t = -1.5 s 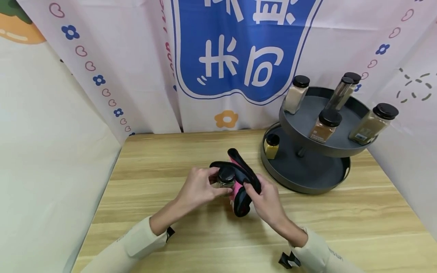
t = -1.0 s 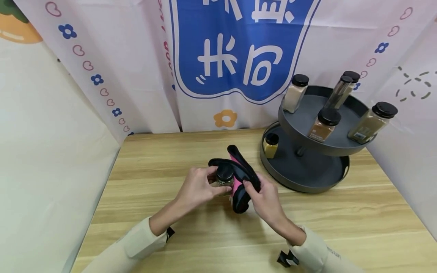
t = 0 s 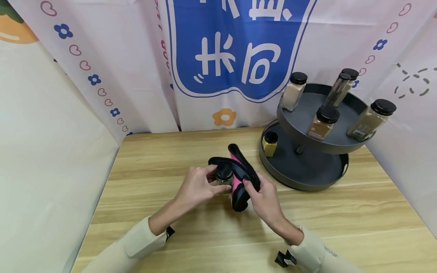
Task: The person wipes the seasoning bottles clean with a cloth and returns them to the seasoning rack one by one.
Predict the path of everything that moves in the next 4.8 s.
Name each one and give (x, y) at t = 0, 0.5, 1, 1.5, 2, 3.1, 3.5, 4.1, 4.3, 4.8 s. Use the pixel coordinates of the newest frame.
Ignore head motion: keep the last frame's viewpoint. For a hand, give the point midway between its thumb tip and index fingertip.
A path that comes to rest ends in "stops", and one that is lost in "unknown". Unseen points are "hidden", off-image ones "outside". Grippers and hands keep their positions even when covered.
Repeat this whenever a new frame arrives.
small glass seasoning jar with black lid: (224, 175) (224, 175) (224, 177) (220, 180) (216, 188) (216, 190) (216, 190) (220, 188) stops
folded pink and black cloth: (239, 174) (240, 173) (239, 172) (241, 171) (247, 167) (244, 168) stops
left hand: (221, 180) (222, 180) (221, 181) (219, 183) (215, 191) (212, 189) (212, 194) (220, 193) stops
right hand: (239, 178) (239, 177) (239, 180) (243, 177) (250, 172) (249, 174) stops

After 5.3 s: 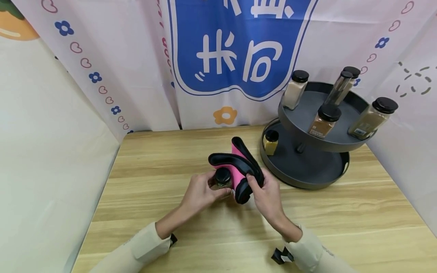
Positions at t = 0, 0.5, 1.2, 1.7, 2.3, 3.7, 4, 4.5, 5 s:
small glass seasoning jar with black lid: (223, 180) (225, 178) (228, 177) (230, 178) (229, 178) (229, 176) (230, 174) (227, 176) (225, 180)
left hand: (222, 185) (224, 182) (227, 181) (228, 180) (229, 180) (228, 181) (229, 176) (227, 178) (224, 183)
right hand: (241, 175) (243, 174) (241, 177) (244, 175) (244, 176) (246, 171) (242, 176) (247, 174) (250, 172)

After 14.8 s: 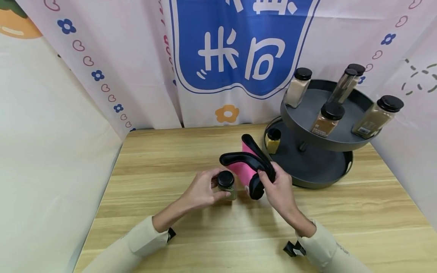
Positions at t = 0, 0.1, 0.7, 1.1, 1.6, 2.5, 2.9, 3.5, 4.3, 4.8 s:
folded pink and black cloth: (249, 165) (249, 166) (250, 166) (250, 167) (250, 167) (248, 170) (246, 171) (240, 175) (242, 168) (243, 167)
left hand: (225, 186) (224, 187) (220, 191) (219, 191) (219, 194) (222, 194) (221, 190) (223, 185) stops
right hand: (253, 170) (253, 170) (254, 171) (255, 172) (254, 172) (252, 174) (250, 176) (240, 179) (243, 179) (243, 177)

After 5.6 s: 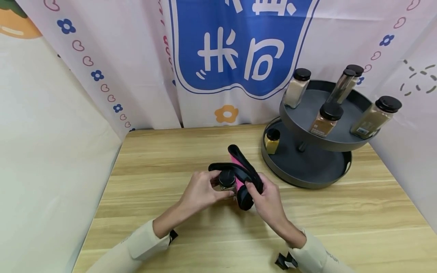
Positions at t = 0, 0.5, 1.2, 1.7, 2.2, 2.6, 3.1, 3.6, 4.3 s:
small glass seasoning jar with black lid: (227, 181) (225, 180) (225, 180) (225, 180) (223, 180) (221, 186) (219, 188) (218, 188) (222, 186)
folded pink and black cloth: (241, 174) (240, 175) (241, 169) (240, 168) (241, 174) (244, 168) (248, 167) stops
left hand: (225, 186) (223, 185) (223, 184) (223, 184) (221, 183) (218, 189) (217, 192) (217, 188) (223, 188)
right hand: (240, 180) (239, 181) (241, 178) (241, 177) (241, 178) (248, 174) (252, 172) stops

